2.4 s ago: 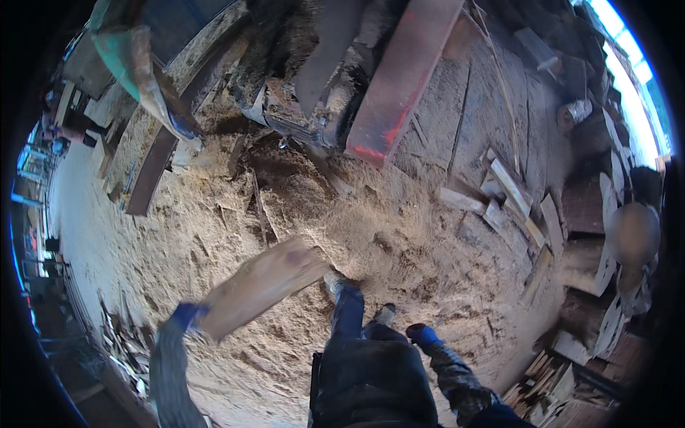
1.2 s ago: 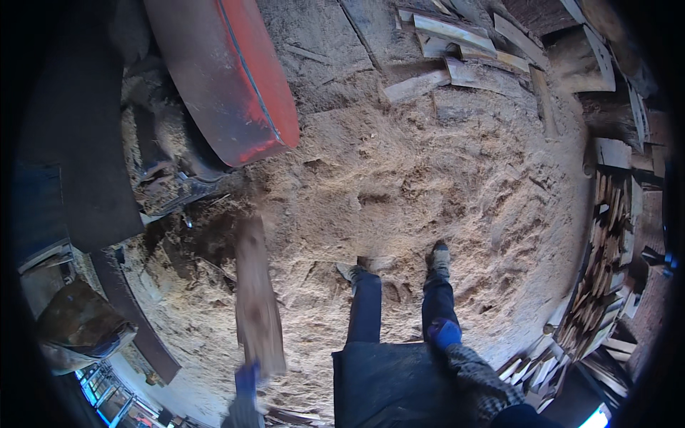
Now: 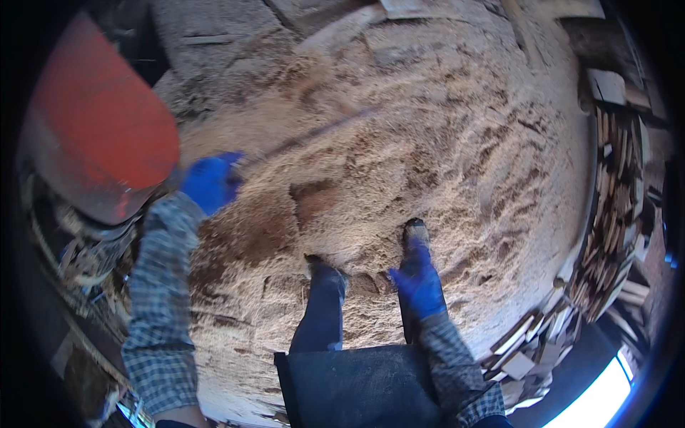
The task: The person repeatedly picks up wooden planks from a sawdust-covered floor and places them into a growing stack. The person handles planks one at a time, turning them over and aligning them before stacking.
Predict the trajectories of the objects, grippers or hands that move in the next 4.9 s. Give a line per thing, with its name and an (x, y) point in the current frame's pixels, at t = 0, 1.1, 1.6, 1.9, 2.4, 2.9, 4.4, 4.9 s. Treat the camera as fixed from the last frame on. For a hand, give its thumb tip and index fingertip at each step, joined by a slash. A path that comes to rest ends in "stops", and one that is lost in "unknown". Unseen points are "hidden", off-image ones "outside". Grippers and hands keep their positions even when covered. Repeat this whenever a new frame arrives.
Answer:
long wooden plank with bark edge: (303, 139) (380, 227) (408, 262) (465, 233) (484, 213) (483, 194) hidden hidden
wide pale wooden plank: hidden (192, 251) (305, 284) (410, 228) (409, 214) (427, 216) (442, 245) (665, 241)
thick wide wooden plank: hidden hidden hidden hidden (266, 206) (316, 239) (459, 271) (630, 254)
left hand: (237, 175)/(244, 155) (190, 302)/(200, 287) (351, 322)/(342, 315) (424, 300)/(423, 279) (268, 260)/(277, 252) (311, 319)/(308, 308) (424, 272)/(423, 276) (654, 249)/(651, 242)
right hand: (393, 271)/(416, 243) (403, 261)/(407, 254) (439, 300)/(447, 272) (447, 264)/(462, 238) (467, 243)/(481, 218) (469, 223)/(485, 203) (482, 291)/(461, 287) (647, 296)/(643, 291)

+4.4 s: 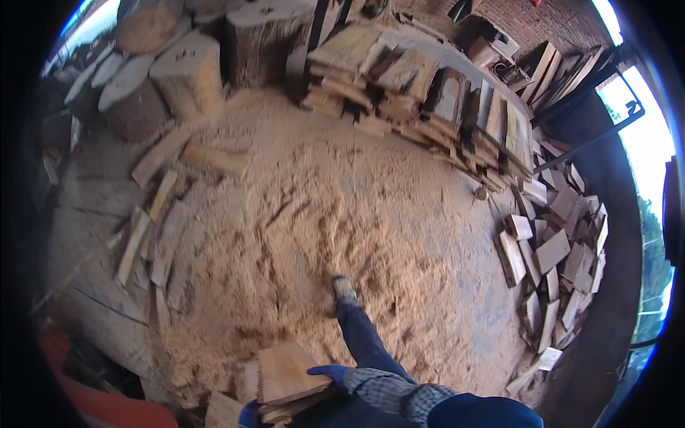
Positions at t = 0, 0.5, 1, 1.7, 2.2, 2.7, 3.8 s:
wide pale wooden plank: (248, 383) (414, 79) hidden hidden hidden hidden hidden
thick wide wooden plank: (289, 374) (443, 128) (406, 56) hidden hidden hidden hidden
flat rectangular wooden plank: outside outside outside outside outside outside (269, 427)
left hand: (258, 397)/(267, 396) (395, 134)/(393, 129) (335, 272)/(336, 276) (387, 425)/(389, 424) outside outside outside
right hand: (310, 372)/(308, 375) (487, 135)/(479, 139) (385, 177)/(382, 176) (343, 342)/(342, 337) (310, 385)/(310, 377) outside/(308, 427) (270, 416)/(278, 417)

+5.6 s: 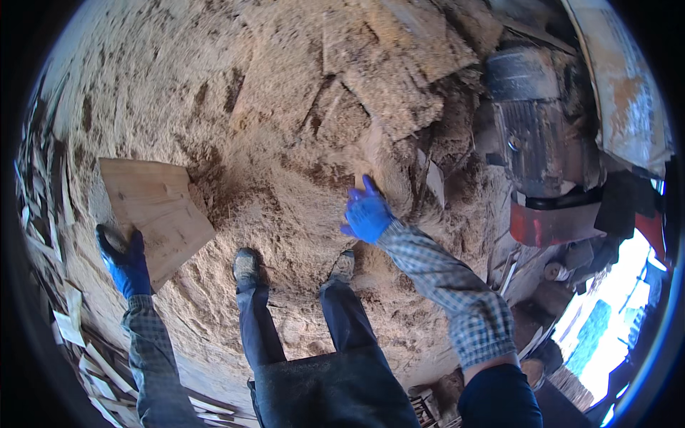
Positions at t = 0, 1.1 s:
flat rectangular wooden plank: (103, 203) (117, 263)
short wide wooden plank: (157, 214) (160, 247)
small narrow wood piece: (370, 163) (465, 191)
left hand: (132, 229)/(99, 224) (167, 279)/(142, 283)
right hand: (355, 200)/(344, 194) (476, 241)/(500, 201)

